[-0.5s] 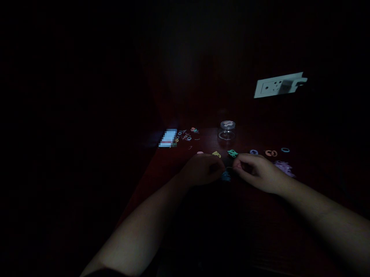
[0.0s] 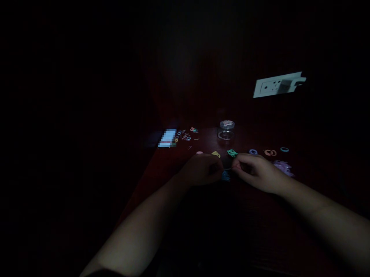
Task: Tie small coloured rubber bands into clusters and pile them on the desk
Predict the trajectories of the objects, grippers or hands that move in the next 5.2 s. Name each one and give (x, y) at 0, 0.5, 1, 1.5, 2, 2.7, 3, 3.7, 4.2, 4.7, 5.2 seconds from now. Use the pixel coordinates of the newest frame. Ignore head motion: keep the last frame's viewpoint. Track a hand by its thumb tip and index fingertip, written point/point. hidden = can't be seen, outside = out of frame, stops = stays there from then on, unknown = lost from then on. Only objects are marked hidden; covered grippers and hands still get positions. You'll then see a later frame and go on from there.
thin yellowish rubber band: (227, 169) (227, 169) (207, 167) hidden hidden hidden hidden hidden hidden hidden hidden
thin yellowish rubber band: hidden hidden hidden hidden hidden hidden hidden hidden (229, 152) (234, 158) (234, 157)
left hand: (221, 172)/(221, 171) (219, 173)/(220, 172) (203, 168)/(201, 169) (191, 168)/(193, 169) (189, 159)/(192, 160) (195, 145)/(198, 141) (196, 145)/(199, 143) (195, 144)/(199, 139) (224, 154)/(226, 153) (231, 160)/(234, 160) (229, 158)/(232, 155)
right hand: (234, 170)/(236, 173) (234, 171)/(236, 174) (236, 168)/(240, 171) (236, 169)/(238, 171) (236, 168)/(238, 171) (235, 167)/(239, 171) (235, 167)/(239, 172) (235, 167)/(240, 172) (237, 158)/(233, 155) (236, 159)/(234, 161) (236, 159)/(236, 163)

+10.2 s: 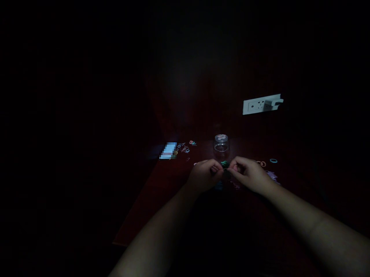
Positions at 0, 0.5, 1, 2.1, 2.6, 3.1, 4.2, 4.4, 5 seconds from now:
thin yellowish rubber band: (225, 170) (225, 169) (219, 174) hidden hidden hidden hidden hidden hidden
thin pink rubber band: hidden hidden hidden hidden hidden hidden (198, 151) (233, 156) (248, 169)
left hand: (222, 171)/(221, 171) (221, 170)/(220, 171) (215, 177)/(215, 179) (186, 181)/(187, 182) (190, 180)/(190, 180) (191, 182)/(192, 179) (195, 152)/(196, 153) (228, 156)/(229, 158) (243, 168)/(244, 170)
right hand: (229, 169)/(232, 172) (229, 169)/(231, 173) (226, 174)/(227, 176) (225, 177)/(229, 179) (225, 177)/(229, 179) (226, 176)/(231, 179) (257, 148)/(252, 147) (260, 148)/(254, 147) (252, 171)/(252, 172)

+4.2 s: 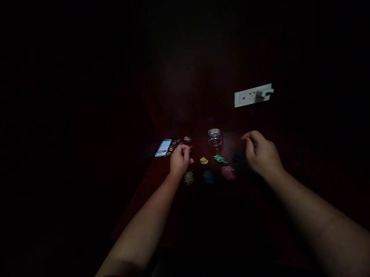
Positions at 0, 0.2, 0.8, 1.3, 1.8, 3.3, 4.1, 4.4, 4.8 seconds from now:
thin pink rubber band: (191, 147) (223, 151) (238, 162) (239, 162) (239, 163) (238, 164) stops
left hand: (188, 148)/(190, 149) (218, 150)/(219, 152) (233, 162)/(234, 163) (233, 162)/(236, 161) (234, 165)/(236, 165) (234, 167)/(232, 161) (232, 167)/(231, 169) stops
right hand: (247, 141)/(242, 141) (250, 141)/(244, 140) (241, 164)/(241, 165) (243, 162)/(246, 165) (241, 163)/(244, 166) (242, 165)/(245, 169) stops

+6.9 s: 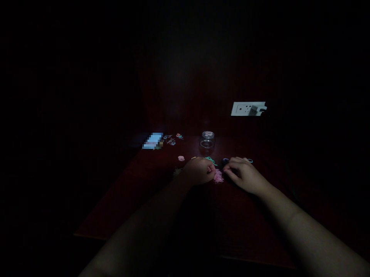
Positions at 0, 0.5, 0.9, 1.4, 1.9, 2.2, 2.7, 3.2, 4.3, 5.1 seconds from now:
left hand: (214, 172)/(213, 174) (208, 164)/(207, 167) (158, 148)/(161, 148) (174, 148)/(175, 146) (170, 147)/(170, 148) (169, 146)/(169, 148) (168, 149)/(171, 148) (200, 158)/(195, 157) (179, 183)/(188, 173) (184, 178)/(185, 178)
right hand: (225, 170)/(225, 173) (233, 163)/(233, 168) (235, 161)/(244, 173) (230, 165)/(240, 176) (232, 163)/(243, 175) (232, 162)/(243, 173) (232, 161)/(243, 172) (198, 160)/(197, 157) (204, 169)/(203, 173) (203, 169)/(203, 174)

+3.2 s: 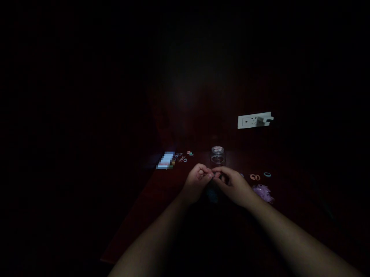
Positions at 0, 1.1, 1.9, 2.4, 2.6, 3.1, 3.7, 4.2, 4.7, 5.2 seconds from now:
thin pale rubber band: (212, 175) hidden hidden (216, 186) (217, 187) (216, 186) (216, 184) (216, 185) stops
left hand: (214, 174)/(208, 173) (195, 202)/(203, 191) (200, 196)/(200, 197) (214, 189)/(216, 187) (214, 189)/(216, 186) (213, 187)/(214, 187) (213, 184)/(213, 185) (213, 184)/(214, 185) (213, 185)/(213, 187) (214, 187)/(213, 189)
right hand: (212, 177)/(210, 174) (219, 185)/(219, 190) (218, 186)/(219, 192) (217, 189)/(218, 193) (218, 188)/(219, 194) (219, 186)/(219, 192) (219, 186)/(216, 184) (219, 185)/(220, 190) stops

